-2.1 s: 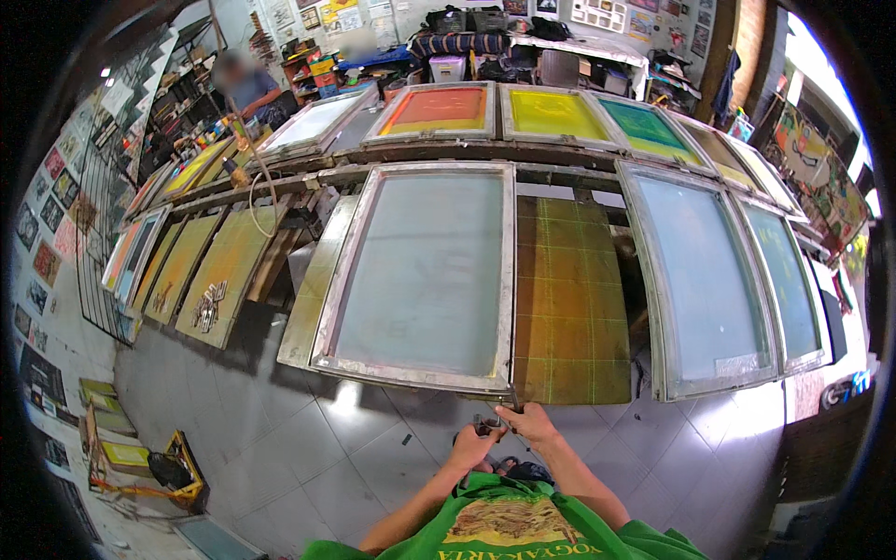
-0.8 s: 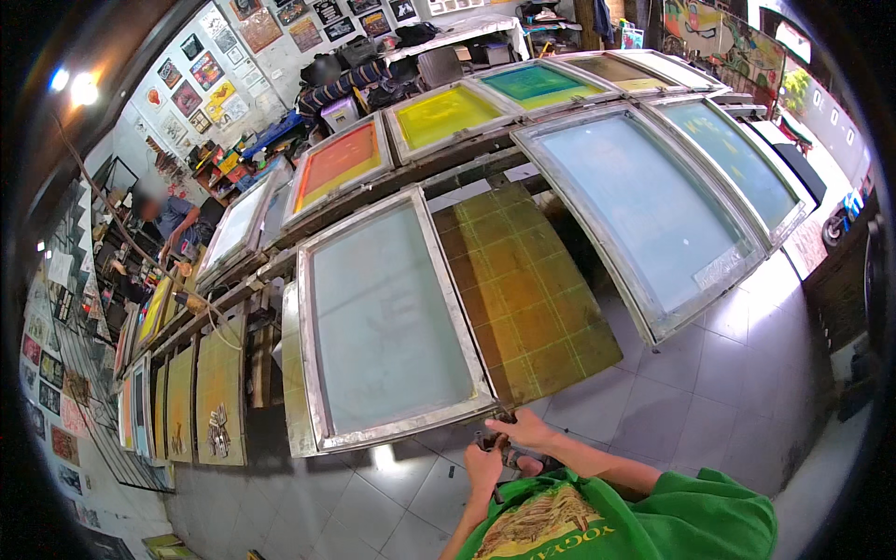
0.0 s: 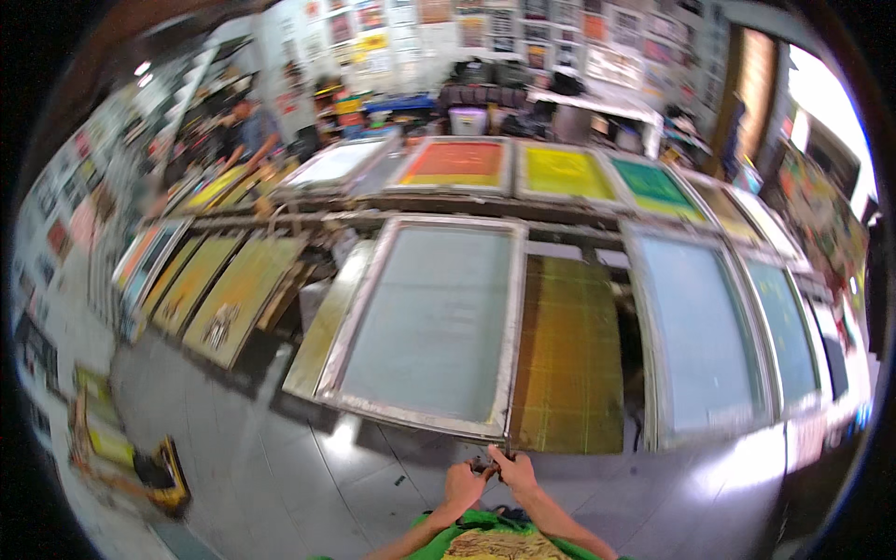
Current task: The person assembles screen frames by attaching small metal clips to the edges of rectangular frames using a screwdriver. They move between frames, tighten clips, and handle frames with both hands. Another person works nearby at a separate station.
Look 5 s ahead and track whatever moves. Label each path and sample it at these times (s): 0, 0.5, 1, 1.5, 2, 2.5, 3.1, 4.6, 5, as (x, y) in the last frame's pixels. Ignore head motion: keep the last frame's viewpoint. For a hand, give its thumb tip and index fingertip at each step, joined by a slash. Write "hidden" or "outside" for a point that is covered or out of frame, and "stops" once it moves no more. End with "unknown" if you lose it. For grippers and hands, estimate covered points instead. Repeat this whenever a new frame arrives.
Y-shaped metal socket wrench: (480, 466) (488, 467) (496, 466) stops
left hand: (495, 469)/(479, 473) (502, 468)/(498, 477) (502, 465)/(492, 478) (508, 467)/(492, 477) (502, 467)/(495, 473) (508, 466)/(491, 472) (508, 462)/(496, 472) (505, 462)/(489, 473) (505, 464)/(488, 471)
right hand: (491, 450)/(494, 461) (498, 453)/(503, 457) (501, 453)/(498, 458) (500, 449)/(506, 453) (504, 447)/(500, 453) (509, 448)/(510, 452) (509, 450)/(506, 454) (500, 451)/(501, 457) (500, 449)/(502, 453)

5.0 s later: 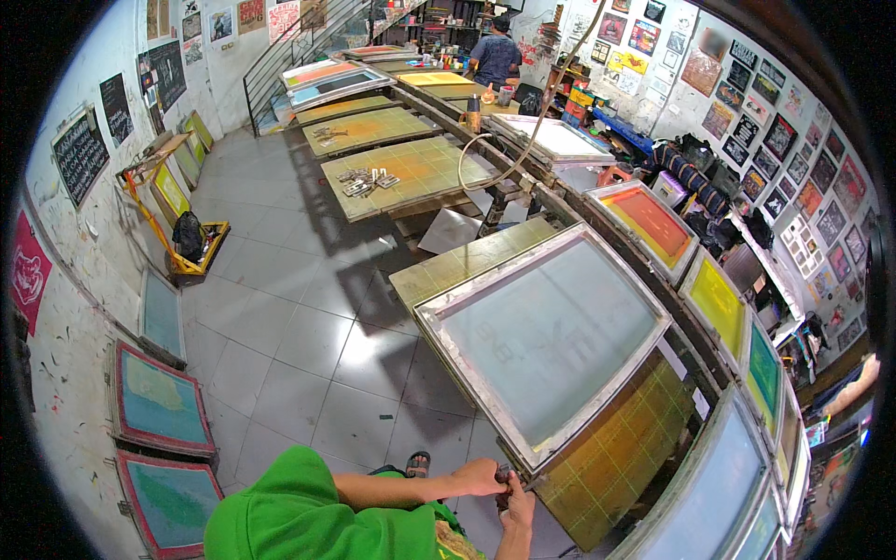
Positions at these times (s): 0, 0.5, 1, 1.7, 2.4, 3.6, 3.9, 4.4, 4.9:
Y-shaped metal socket wrench: (501, 479) (501, 480) (503, 481) (502, 482) (502, 484) (334, 269) (340, 202) (349, 197) (363, 211)
small dark metal spanner: hidden hidden hidden hidden hidden (489, 519) (466, 492) (424, 460) (434, 434)
left hand: (508, 489)/(488, 482) (507, 491)/(485, 484) (506, 484)/(486, 482) (505, 489)/(485, 484) (507, 496)/(484, 488) (352, 267)/(344, 277) (355, 200)/(345, 205) (362, 188)/(356, 187) (380, 221)/(374, 207)
right hand: (512, 474)/(509, 477) (509, 473)/(507, 476) (511, 478)/(508, 480) (515, 477)/(508, 483) (511, 476)/(512, 484) (482, 511)/(476, 517) (463, 483)/(455, 490) (418, 453)/(411, 458) (430, 433)/(434, 433)

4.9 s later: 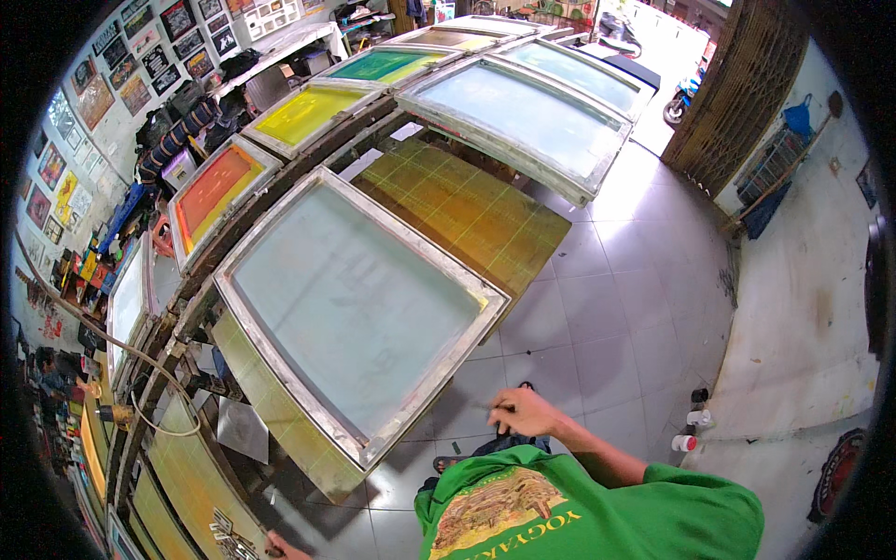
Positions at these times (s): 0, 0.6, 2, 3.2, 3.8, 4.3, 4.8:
Y-shaped metal socket wrench: (274, 550) hidden outside outside (187, 545) (179, 548) (178, 549)
small dark metal spanner: (494, 407) hidden outside outside (180, 546) (175, 552) (176, 552)
left hand: (277, 530)/(262, 538) (351, 491)/(380, 495) outside outside outside outside outside
right hand: (496, 412)/(492, 408) (388, 520)/(354, 501) outside outside (183, 550)/(186, 545) (175, 551)/(167, 543) outside

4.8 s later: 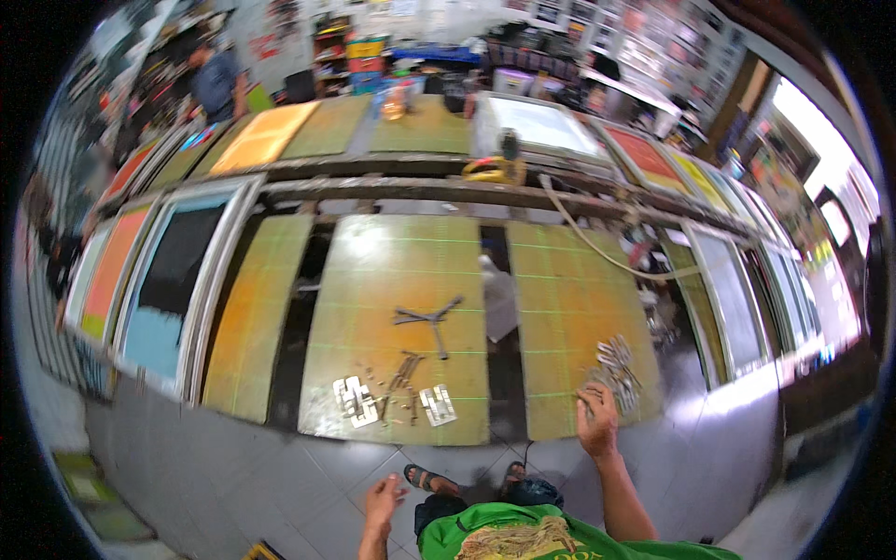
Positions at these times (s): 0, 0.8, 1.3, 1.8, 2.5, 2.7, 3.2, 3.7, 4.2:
left hand: (393, 476)/(397, 478) (645, 483)/(629, 486) (691, 446)/(677, 452) (705, 409)/(694, 416) (650, 501)/(634, 499) (619, 531)/(604, 526) outside outside outside
right hand: (583, 405)/(582, 394) (688, 521)/(687, 518) (724, 465)/(722, 462) (735, 429)/(734, 427) (705, 426)/(700, 422) (670, 460)/(662, 456) (552, 547)/(542, 538) (396, 521)/(392, 511) (200, 454)/(210, 464)

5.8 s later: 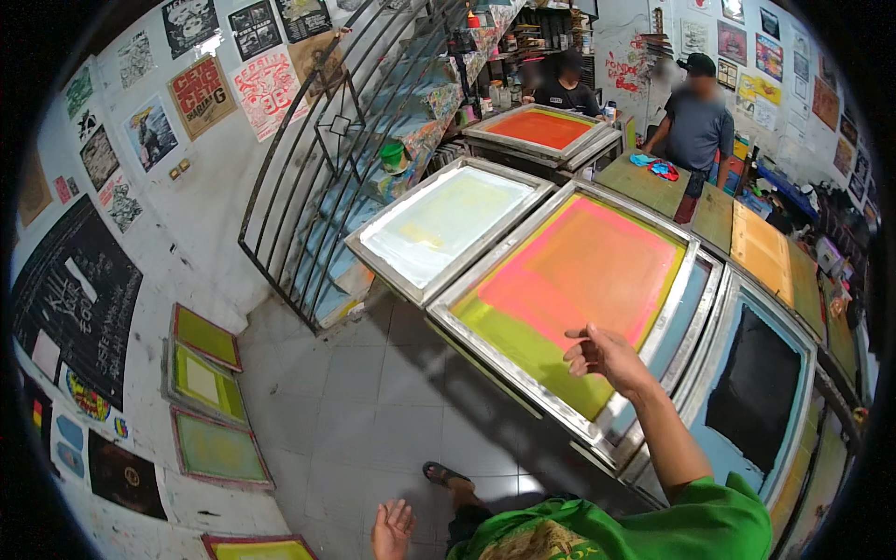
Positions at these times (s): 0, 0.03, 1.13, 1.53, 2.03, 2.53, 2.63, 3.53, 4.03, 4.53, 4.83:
metal screen frame with orange-red and green mesh: (539, 130) (539, 130) (539, 130) (539, 130) (539, 130) (493, 159) (485, 150) (720, 285) (794, 480) hidden hidden
left hand: (380, 506)/(391, 503) (372, 496)/(385, 493) (313, 275)/(324, 282) (323, 206)/(336, 214) (342, 124)/(352, 137) (388, 135)/(398, 144) (390, 136)/(399, 144) (425, 77)/(460, 91) (763, 112)/(705, 157) unknown
right hand: (594, 322)/(570, 338) (584, 312)/(561, 327) (493, 189)/(490, 201) (495, 168)/(496, 183) (481, 93)/(501, 115) (480, 124)/(489, 145) (477, 125)/(483, 147) (349, 493)/(421, 547) outside unknown

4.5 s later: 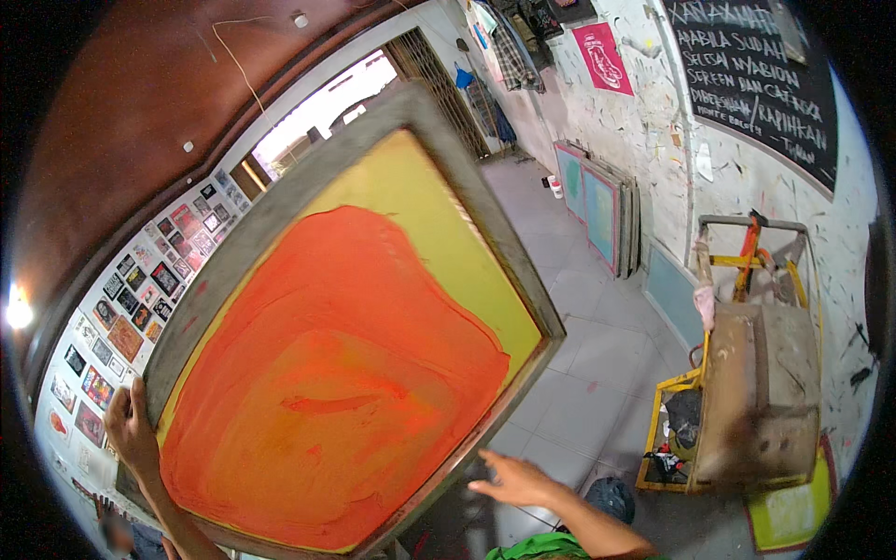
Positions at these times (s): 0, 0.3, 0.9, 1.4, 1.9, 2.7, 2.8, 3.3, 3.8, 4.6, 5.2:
metal screen frame with orange-red and green mesh: (343, 357) (432, 302) (449, 196) (457, 195) (464, 177) (398, 191) (392, 195) (374, 214) (373, 217) (365, 219) (365, 219)
left hand: (134, 380)/(133, 412) (366, 235)/(322, 229) (460, 148)/(447, 129) (406, 257)/(417, 272) (425, 209)/(427, 222) (393, 208)/(401, 215) (391, 209)/(399, 216) (386, 206)/(392, 214) (389, 210)/(394, 219) (440, 224)/(446, 231) (458, 247)/(466, 254)
right hand: (472, 479)/(484, 453) (560, 259)/(598, 215) (540, 212)/(555, 219) (520, 195)/(529, 209) (518, 179)/(522, 191) (434, 170)/(440, 172) (423, 173)/(428, 174) (388, 190)/(390, 192) (386, 193)/(384, 191) (386, 217)/(385, 218) (349, 304)/(342, 309)

